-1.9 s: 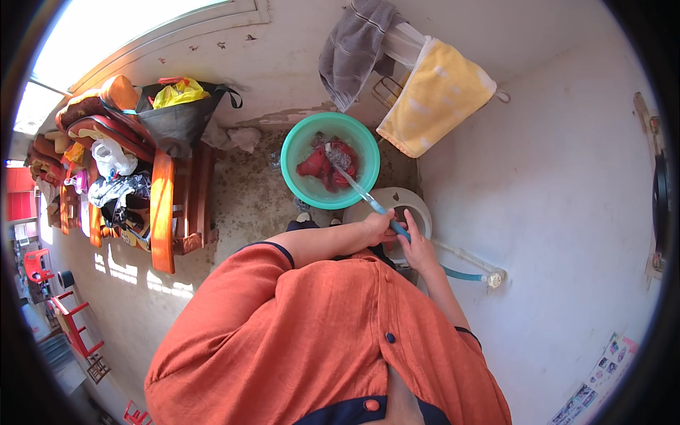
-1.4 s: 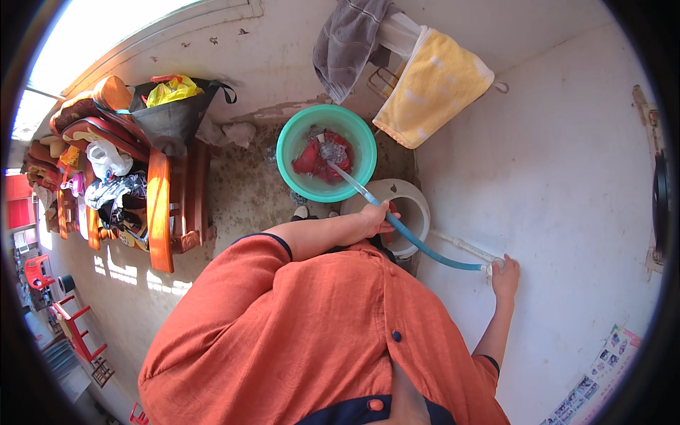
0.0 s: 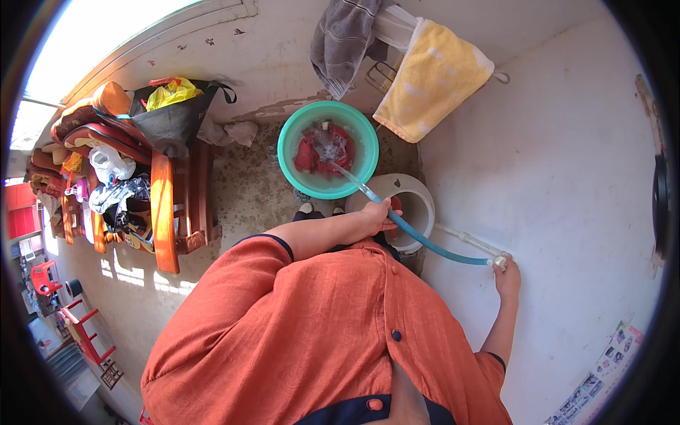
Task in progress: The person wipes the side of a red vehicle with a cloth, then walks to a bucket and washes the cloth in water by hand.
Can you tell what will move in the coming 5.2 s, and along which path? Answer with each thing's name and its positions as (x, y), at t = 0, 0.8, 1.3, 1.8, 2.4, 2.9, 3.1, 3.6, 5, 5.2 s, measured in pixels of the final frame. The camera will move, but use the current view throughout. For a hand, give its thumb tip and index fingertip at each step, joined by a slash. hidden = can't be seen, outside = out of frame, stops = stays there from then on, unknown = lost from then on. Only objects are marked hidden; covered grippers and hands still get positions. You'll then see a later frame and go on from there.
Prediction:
blue water hose: (425, 242) (425, 245) (421, 241) (420, 237) (433, 258) (441, 255) stops
red cloth: (324, 150) (324, 150) (324, 150) (324, 150) (324, 150) (324, 150) (324, 150) (329, 166) (319, 145) (320, 164)
left hand: (389, 198)/(391, 207) (386, 198)/(389, 207) (383, 195)/(385, 203) (383, 189)/(383, 195) (374, 204)/(366, 205) (303, 186)/(303, 185) (302, 176)/(302, 175) (322, 150)/(333, 152) (305, 148)/(313, 146) (318, 150)/(325, 147)
right hand: (497, 267)/(505, 257) (493, 272)/(502, 255) (489, 264)/(501, 256) (486, 246)/(501, 247) (403, 228)/(407, 226) (368, 192)/(368, 179) (334, 176)/(332, 164) (327, 165)/(324, 161) (306, 149)/(312, 148) (326, 136)/(330, 143)

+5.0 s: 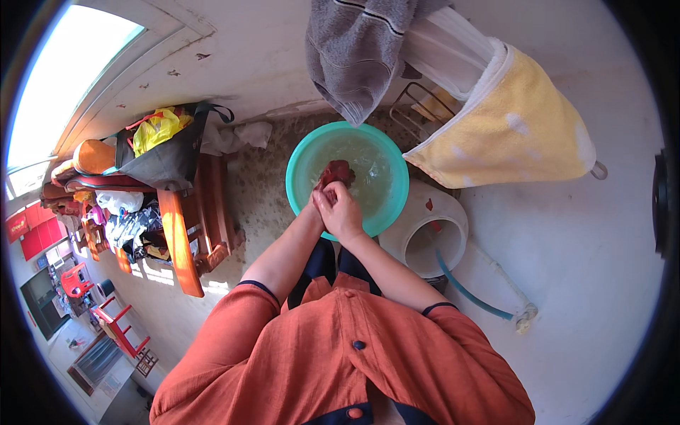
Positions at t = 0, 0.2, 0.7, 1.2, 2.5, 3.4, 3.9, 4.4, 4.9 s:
red cloth: (336, 176) (339, 195) (340, 177) (336, 189) (334, 197) (338, 174) (335, 187) (324, 178) (334, 179)
left hand: (320, 175)/(331, 169) (336, 176)/(345, 171) (346, 193)/(329, 182) (334, 172)/(346, 168) (334, 162)/(345, 168) (331, 180)/(313, 167) (323, 162)/(344, 169) (338, 178)/(341, 177) (337, 188)/(310, 167)
right hand: (318, 195)/(326, 189) (345, 162)/(350, 168) (356, 194)/(362, 172) (315, 211)/(324, 204) (323, 216)/(323, 208) (352, 192)/(371, 167) (327, 217)/(330, 201) (334, 172)/(343, 177) (363, 178)/(374, 175)

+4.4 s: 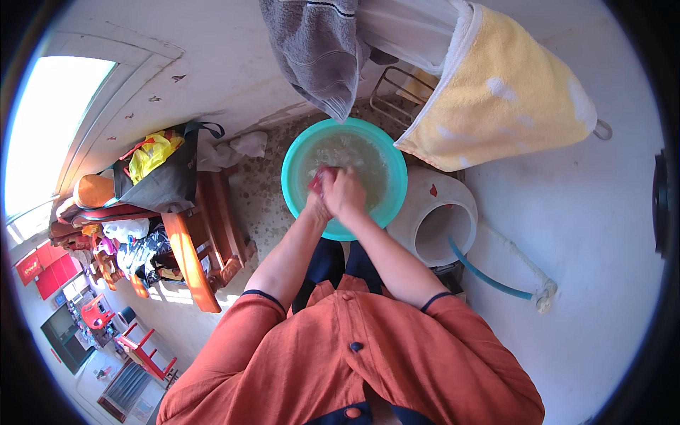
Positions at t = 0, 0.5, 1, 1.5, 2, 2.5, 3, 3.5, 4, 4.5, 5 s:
red cloth: (322, 178) (333, 177) (333, 187) (344, 193) (334, 181) (328, 203) (344, 185) (329, 175) (331, 193) (351, 186) (331, 181)
left hand: (337, 177)/(340, 175) (336, 187)/(307, 169) (326, 165)/(341, 171) (341, 179)/(347, 176) (343, 197)/(318, 187) (324, 170)/(337, 168) (337, 178)/(331, 168) (340, 191)/(317, 184) (323, 162)/(348, 168) (338, 172)/(341, 172) (341, 188)/(320, 184)
right hand: (330, 171)/(341, 175) (362, 173)/(373, 169) (336, 224)/(331, 213) (349, 165)/(359, 172) (359, 193)/(358, 173) (322, 233)/(321, 206) (361, 164)/(369, 167) (352, 191)/(350, 170) (309, 231)/(320, 215) (363, 163)/(370, 173) (356, 191)/(356, 169)

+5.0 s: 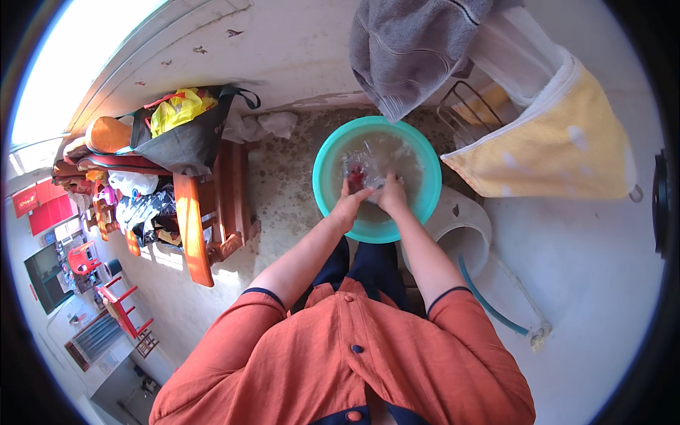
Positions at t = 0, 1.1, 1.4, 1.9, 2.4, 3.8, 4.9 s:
red cloth: (359, 178) (376, 187) (358, 184) (361, 203) (376, 195) (372, 195) (363, 192)
left hand: (370, 188)/(347, 179) (370, 183)/(358, 172) (370, 194)/(339, 184) (361, 168)/(378, 177) (373, 179)/(373, 174) (369, 175)/(373, 175) (364, 168)/(378, 174)
right hand: (382, 194)/(386, 171) (396, 173)/(409, 176) (386, 194)/(392, 175) (345, 237)/(354, 217) (393, 168)/(402, 168) (388, 166)/(393, 173) (346, 223)/(350, 199)

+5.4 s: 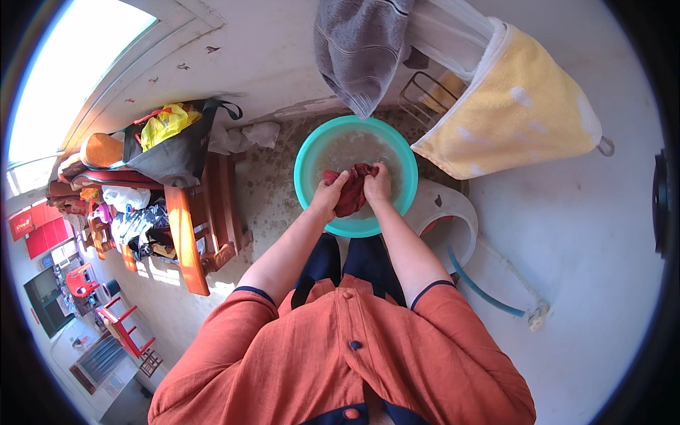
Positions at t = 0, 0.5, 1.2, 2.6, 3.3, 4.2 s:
red cloth: (352, 188) (344, 182) (352, 176) (353, 190) (383, 197) (360, 191)
left hand: (345, 177)/(344, 176) (347, 188)/(328, 173) (353, 186)/(334, 167) (347, 169)/(359, 178) (372, 190)/(389, 195) (367, 209)/(351, 200)
right hand: (370, 175)/(376, 164) (362, 199)/(363, 176) (372, 193)/(377, 174) (357, 209)/(359, 197) (393, 162)/(373, 160) (359, 170)/(370, 165)

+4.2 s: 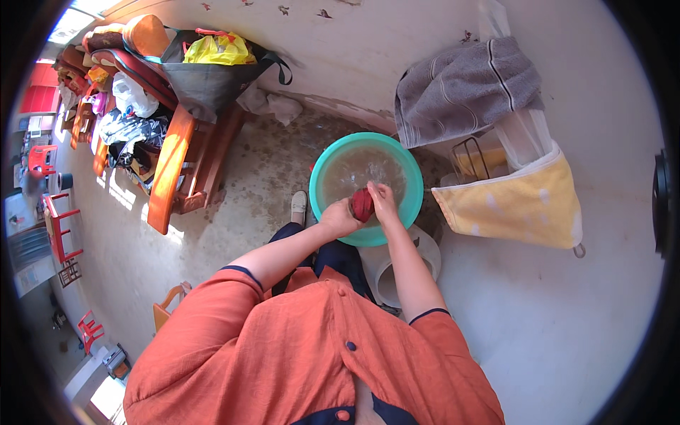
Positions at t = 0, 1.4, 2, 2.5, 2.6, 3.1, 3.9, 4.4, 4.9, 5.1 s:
red cloth: (362, 204) (305, 186) (305, 182) (311, 180) (324, 182) (376, 180) (401, 205) (411, 182) (367, 227) (363, 222)
left hand: (365, 222)/(353, 208) (314, 196)/(316, 186) (318, 193)/(316, 181) (327, 198)/(316, 184) (339, 203)/(322, 185) (324, 187)/(308, 174) (328, 187)/(325, 183) (327, 188)/(324, 184) (327, 187)/(322, 182) (346, 199)/(350, 179)
right hand: (370, 185)/(378, 185) (341, 149)/(335, 149) (408, 195)/(403, 172) (395, 196)/(395, 172) (366, 192)/(370, 171) (385, 192)/(375, 177) (411, 202)/(412, 198) (411, 188)/(413, 186) (361, 228)/(365, 217) (356, 223)/(366, 205)

